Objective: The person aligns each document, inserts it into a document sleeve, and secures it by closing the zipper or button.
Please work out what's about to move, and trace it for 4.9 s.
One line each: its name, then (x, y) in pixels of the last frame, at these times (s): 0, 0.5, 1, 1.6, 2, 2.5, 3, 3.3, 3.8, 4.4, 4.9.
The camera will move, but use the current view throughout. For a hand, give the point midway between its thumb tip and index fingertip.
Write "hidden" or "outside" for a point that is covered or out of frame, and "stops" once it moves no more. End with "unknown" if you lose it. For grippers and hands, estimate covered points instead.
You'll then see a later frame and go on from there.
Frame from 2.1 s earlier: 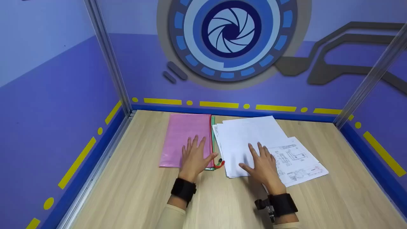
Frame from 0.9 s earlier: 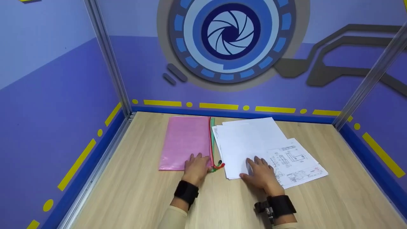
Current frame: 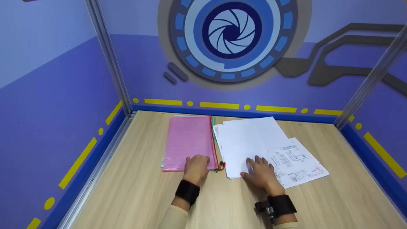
pink zippered document sleeve: (190, 143) (190, 144) (189, 138) (244, 154) (237, 152) (234, 132) (231, 140) (231, 147) (231, 150) (229, 148) (238, 152)
left hand: (209, 169) (209, 168) (206, 144) (217, 141) (211, 132) (210, 133) (209, 139) (210, 143) (208, 143) (207, 141) (215, 150)
right hand: (247, 168) (247, 166) (249, 154) (253, 143) (253, 149) (264, 141) (270, 136) (284, 136) (285, 137) (279, 139) (288, 138)

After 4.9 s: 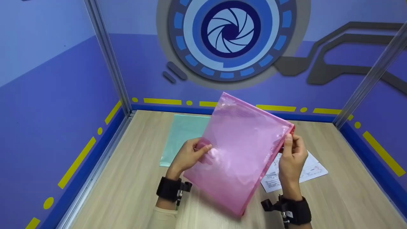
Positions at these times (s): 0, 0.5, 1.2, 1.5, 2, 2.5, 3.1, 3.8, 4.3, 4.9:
pink zippered document sleeve: (237, 151) (237, 165) (230, 164) (229, 163) (230, 166) (229, 168) (239, 174) (220, 196) (226, 193) (232, 190)
left hand: (214, 149) (225, 156) (219, 151) (217, 150) (217, 152) (220, 156) (209, 138) (240, 155) (231, 153) (226, 145)
right hand: (287, 137) (280, 137) (277, 140) (276, 140) (278, 139) (284, 140) (283, 140) (242, 155) (242, 156) (244, 158)

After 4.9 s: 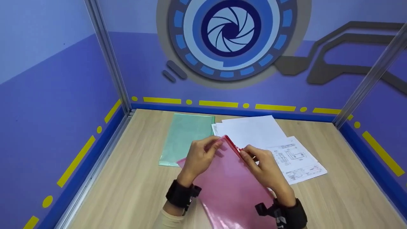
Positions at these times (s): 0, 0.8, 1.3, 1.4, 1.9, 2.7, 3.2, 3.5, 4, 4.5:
pink zippered document sleeve: (231, 190) (246, 179) (254, 176) (254, 176) (249, 178) (241, 168) (245, 170) (249, 173) (248, 175) (241, 170)
left hand: (226, 144) (223, 140) (229, 150) (229, 150) (224, 147) (216, 142) (219, 143) (227, 145) (231, 148) (224, 144)
right hand: (243, 157) (253, 149) (246, 152) (246, 152) (248, 154) (254, 151) (255, 149) (252, 150) stops

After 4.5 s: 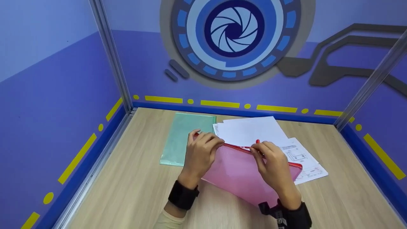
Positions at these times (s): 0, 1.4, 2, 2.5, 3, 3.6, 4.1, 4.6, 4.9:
pink zippered document sleeve: (242, 170) (231, 165) (228, 164) (223, 162) (220, 161) (222, 163) (226, 167) (239, 175) (240, 172)
left hand: (226, 144) (231, 150) (227, 147) (221, 144) (219, 142) (219, 145) (217, 151) (222, 182) (224, 183)
right hand: (253, 152) (252, 152) (253, 152) (257, 150) (258, 150) (263, 149) (271, 146) (280, 142) (282, 142)

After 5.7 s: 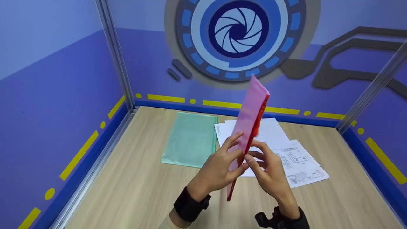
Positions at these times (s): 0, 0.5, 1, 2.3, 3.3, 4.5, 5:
pink zippered document sleeve: (244, 134) (242, 144) (239, 153) (216, 166) (197, 152) (192, 153) (192, 153)
left hand: (251, 163) (247, 163) (240, 156) (232, 160) (212, 145) (209, 146) (209, 147)
right hand: (248, 151) (250, 153) (250, 149) (222, 176) (239, 155) (262, 165) (266, 168)

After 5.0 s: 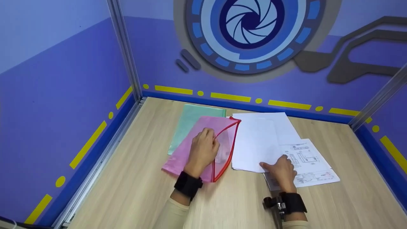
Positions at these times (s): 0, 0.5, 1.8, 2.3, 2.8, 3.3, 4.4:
bunch of white paper sheets: (256, 143) (257, 143) (264, 150) (266, 139) (267, 144) stops
left hand: (217, 141) (217, 140) (215, 140) (217, 140) (222, 150) (224, 158) (223, 152)
right hand: (274, 164) (282, 155) (291, 163) (292, 154) (291, 162) stops

